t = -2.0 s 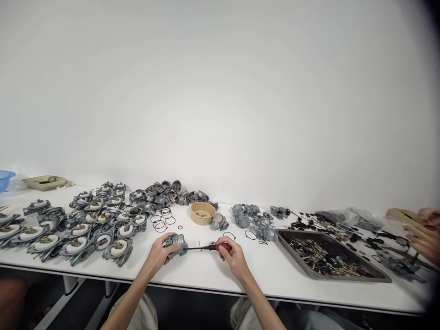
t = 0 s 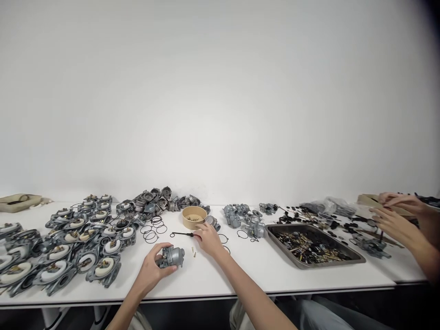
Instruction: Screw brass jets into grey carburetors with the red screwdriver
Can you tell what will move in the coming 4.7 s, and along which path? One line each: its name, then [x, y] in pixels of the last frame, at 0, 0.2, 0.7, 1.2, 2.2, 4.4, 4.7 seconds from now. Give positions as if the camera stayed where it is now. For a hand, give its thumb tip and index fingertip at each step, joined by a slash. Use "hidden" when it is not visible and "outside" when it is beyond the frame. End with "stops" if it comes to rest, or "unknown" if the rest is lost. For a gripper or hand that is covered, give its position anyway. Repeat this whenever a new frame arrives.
grey carburetor with fitted bowl: [170, 258] [174, 254] [240, 229] [241, 226] [240, 221] stops
grey carburetor body with white float: [104, 270] [104, 270] [104, 269] [104, 268] [130, 266] [152, 256] [153, 256]
left hand: [176, 262]/[171, 245] [178, 262]/[174, 245] [132, 276]/[134, 251] [106, 276]/[107, 256] [127, 274]/[134, 253] [153, 257]/[153, 244] [153, 258]/[153, 244]
right hand: [194, 235]/[191, 236] [179, 268]/[177, 236] [233, 233]/[238, 223] [236, 224]/[243, 219] [234, 216]/[241, 215] unknown

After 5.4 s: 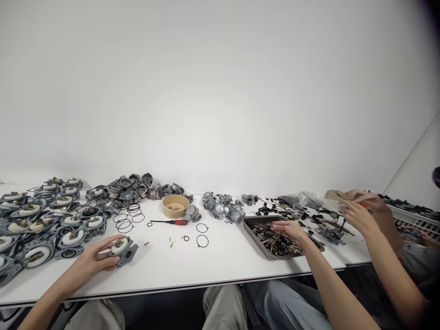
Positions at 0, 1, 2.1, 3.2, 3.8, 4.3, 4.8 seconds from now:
grey carburetor body with white float: [122, 250] [122, 250] [123, 249] [128, 253] [149, 261] [147, 252] [148, 254]
left hand: [121, 253]/[125, 236] [121, 253]/[123, 236] [120, 255]/[125, 236] [126, 266]/[133, 238] [146, 282]/[155, 248] [146, 270]/[151, 240] [145, 270]/[149, 240]
right hand: [273, 227]/[271, 225] [278, 231]/[275, 230] [215, 238]/[215, 236] [153, 228]/[150, 229] [149, 200]/[150, 194] [149, 199]/[151, 194] unknown

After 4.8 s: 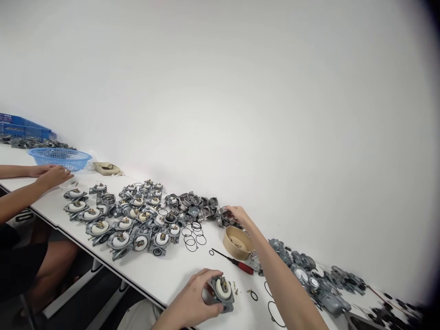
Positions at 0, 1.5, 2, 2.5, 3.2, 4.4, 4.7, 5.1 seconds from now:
grey carburetor body with white float: [221, 292] [219, 293] [194, 271] [192, 269] [202, 282] [204, 285] [203, 287] [202, 289]
grey metal float bowl cover: hidden [221, 289] [196, 266] [193, 264] [204, 279] [205, 282] [205, 283] [205, 286]
small metal screw: [226, 284] [226, 284] [226, 284] [215, 283] [228, 284] [223, 292] [221, 292] hidden
left hand: [218, 313]/[221, 275] [225, 314]/[217, 264] [200, 275]/[195, 246] [195, 274]/[192, 245] [205, 302]/[208, 255] [203, 306]/[210, 261] [203, 311]/[209, 259] [205, 313]/[208, 277]

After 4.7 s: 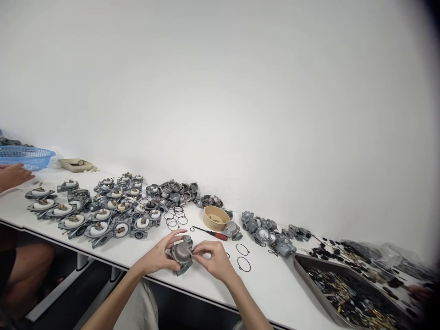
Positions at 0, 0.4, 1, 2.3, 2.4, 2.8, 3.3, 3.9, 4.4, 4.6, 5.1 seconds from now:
red-handled screwdriver: [210, 233] [210, 233] [210, 233] [210, 233] [210, 233] [210, 233] [210, 233] [212, 233] [213, 229] [222, 228] [232, 265]
grey carburetor body with white float: [181, 254] [180, 256] [189, 253] [185, 251] [185, 251] [187, 253] [192, 251] [190, 250] [191, 251] [191, 251] [191, 255]
grey metal float bowl cover: [182, 251] [182, 253] [193, 250] [187, 249] [187, 249] [190, 250] [194, 248] [191, 247] [192, 248] [193, 248] [196, 253]
left hand: [180, 270]/[186, 233] [182, 272]/[185, 246] [195, 259]/[193, 241] [189, 257]/[192, 241] [189, 257]/[192, 241] [193, 258]/[193, 240] [197, 255]/[196, 239] [195, 253]/[195, 238] [197, 261]/[193, 240] [199, 261]/[195, 244] [195, 267]/[197, 246]
right hand: [194, 256]/[191, 256] [217, 246]/[209, 245] [212, 249]/[208, 252] [191, 251]/[189, 260] [191, 251]/[188, 260] [199, 252]/[188, 254] [230, 251]/[227, 251] [234, 241]/[229, 238] [223, 234]/[221, 230] [233, 233]/[232, 229] [246, 266]/[245, 265]

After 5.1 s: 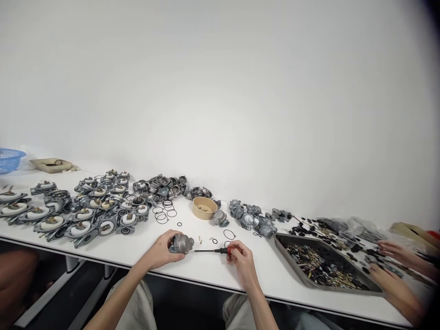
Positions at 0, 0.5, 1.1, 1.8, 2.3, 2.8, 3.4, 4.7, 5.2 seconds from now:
red-handled screwdriver: [218, 250] [216, 253] [215, 254] [214, 255] [213, 258] [213, 254] [213, 257] [216, 249] [215, 249]
grey metal float bowl cover: [184, 243] [185, 245] [185, 246] [187, 247] [188, 248] [187, 248] [187, 247] [189, 252] [189, 254]
right hand: [230, 250]/[230, 249] [226, 252]/[225, 249] [228, 257]/[225, 252] [225, 249]/[222, 250] [225, 248]/[223, 252] [223, 249]/[221, 249] [220, 250]/[223, 257] [228, 247]/[225, 246] [227, 246]/[225, 244]

